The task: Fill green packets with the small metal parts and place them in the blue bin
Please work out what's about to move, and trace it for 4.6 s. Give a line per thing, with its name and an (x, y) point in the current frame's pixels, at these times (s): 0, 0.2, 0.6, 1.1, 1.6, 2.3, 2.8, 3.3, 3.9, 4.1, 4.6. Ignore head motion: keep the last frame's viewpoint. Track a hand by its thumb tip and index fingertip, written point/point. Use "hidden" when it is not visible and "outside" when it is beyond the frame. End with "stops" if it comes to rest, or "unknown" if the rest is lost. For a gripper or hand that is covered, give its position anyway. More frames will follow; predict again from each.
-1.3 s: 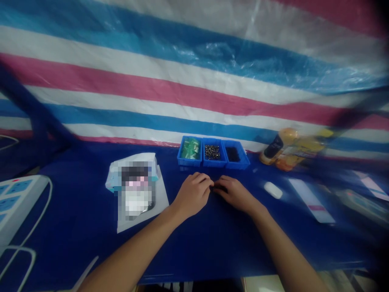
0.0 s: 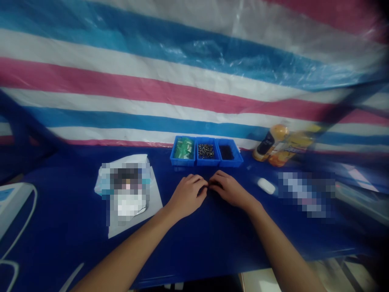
left hand: (206, 188)/(210, 187) (205, 188)/(209, 187) (208, 187)/(210, 182) (209, 186)/(209, 183) (207, 185)/(209, 182) (205, 185)/(210, 183) (202, 181)/(202, 183) (201, 181)/(202, 184) (205, 183)/(206, 182) stops
right hand: (213, 186)/(210, 186) (214, 181)/(214, 180) (213, 184)/(211, 181) (213, 182)/(211, 181) (212, 183)/(209, 184) (211, 184)/(211, 184) (214, 177)/(216, 185) (212, 186)/(210, 179) (209, 186)/(209, 182) (208, 185)/(206, 183) (209, 182)/(207, 180)

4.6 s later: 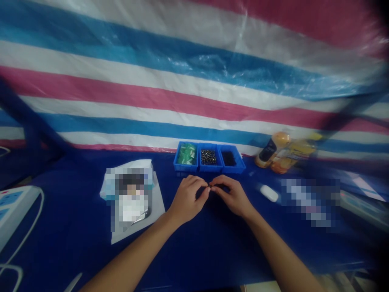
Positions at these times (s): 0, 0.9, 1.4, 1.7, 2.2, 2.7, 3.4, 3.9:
right hand: (212, 189)/(211, 186) (225, 175)/(222, 173) (209, 196)/(205, 193) (211, 192)/(207, 191) (212, 186)/(214, 184) (213, 189)/(214, 189) (212, 190)/(215, 190) (214, 187)/(211, 185)

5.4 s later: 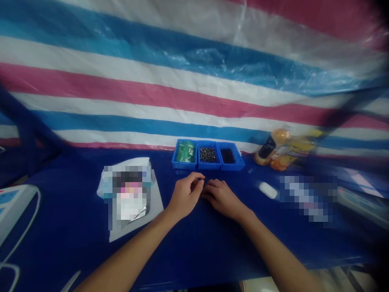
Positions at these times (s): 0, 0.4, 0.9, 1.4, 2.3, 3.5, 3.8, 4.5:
left hand: (203, 182)/(205, 179) (205, 184)/(205, 183) (207, 186)/(208, 189) (205, 181)/(207, 191) (139, 238)/(132, 222) (139, 222)/(119, 204) (137, 220)/(119, 204) (125, 225)/(116, 220)
right hand: (204, 196)/(202, 196) (212, 185)/(209, 186) (212, 184)/(209, 187) (214, 181)/(214, 189) (206, 189)/(202, 183) (203, 193)/(200, 188) stops

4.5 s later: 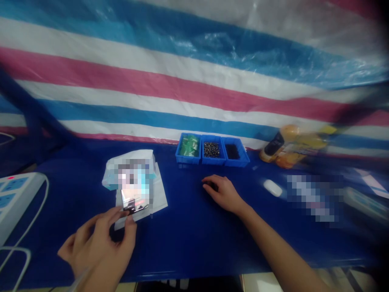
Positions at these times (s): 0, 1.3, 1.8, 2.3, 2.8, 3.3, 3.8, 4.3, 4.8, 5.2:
blue plastic bin (for metal parts): (211, 150) (211, 150) (211, 150) (211, 150) (211, 150) (212, 148) (211, 146) (211, 150) (213, 149) (213, 160)
heap of small metal parts: (211, 149) (211, 149) (211, 149) (211, 149) (211, 149) (212, 148) (211, 146) (211, 150) (213, 149) (213, 161)
right hand: (206, 186)/(202, 183) (206, 186)/(203, 182) (206, 185)/(203, 183) (210, 182)/(207, 184) (216, 171)/(224, 153) (222, 165)/(221, 157) (220, 163)/(219, 160) (220, 164)/(219, 160) (220, 167)/(216, 157) (226, 176)/(217, 170)

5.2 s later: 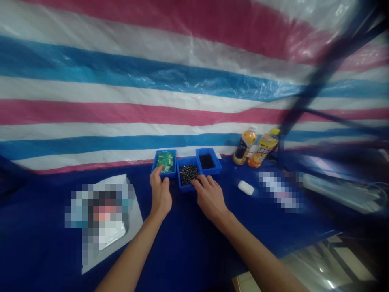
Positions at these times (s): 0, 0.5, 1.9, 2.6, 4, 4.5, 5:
blue plastic bin (for metal parts): (188, 173) (190, 197) (184, 185) (187, 184) (186, 189) stops
heap of small metal parts: (188, 174) (190, 199) (184, 185) (188, 197) (188, 213) stops
left hand: (165, 177)/(163, 165) (172, 178)/(175, 177) (163, 175)/(169, 172) (162, 184)/(171, 178) (163, 194)/(171, 184) stops
right hand: (200, 187)/(192, 182) (218, 203)/(206, 203) (205, 171)/(203, 171) (209, 179)/(202, 172) (208, 185)/(202, 180) stops

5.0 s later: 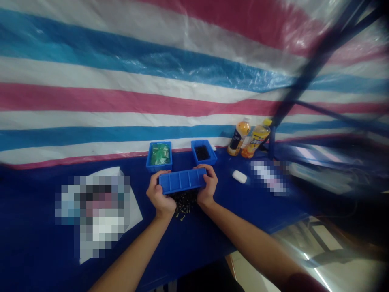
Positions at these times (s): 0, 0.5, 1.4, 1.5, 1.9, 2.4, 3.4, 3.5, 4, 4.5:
blue plastic bin (for metal parts): (182, 181) (183, 180) (188, 151) (189, 150) (181, 153) (185, 148) stops
blue plastic bin of black parts: (204, 152) (204, 152) (204, 152) (204, 152) (204, 152) (204, 152) (207, 151) (209, 151) (202, 151) (190, 163)
left hand: (159, 186)/(167, 174) (159, 186)/(167, 173) (144, 168)/(150, 161) (152, 167)/(158, 162) (176, 170)/(177, 167) (184, 176)/(183, 169) (187, 185)/(186, 177) (188, 186)/(187, 178) (178, 172)/(180, 169) unknown
right hand: (206, 177)/(200, 170) (207, 177)/(200, 170) (206, 156)/(205, 154) (204, 156)/(205, 156) (197, 160)/(200, 163) (198, 162)/(199, 162) (214, 155)/(217, 159) (217, 155)/(219, 159) (218, 156)/(221, 159) (208, 161)/(215, 165)

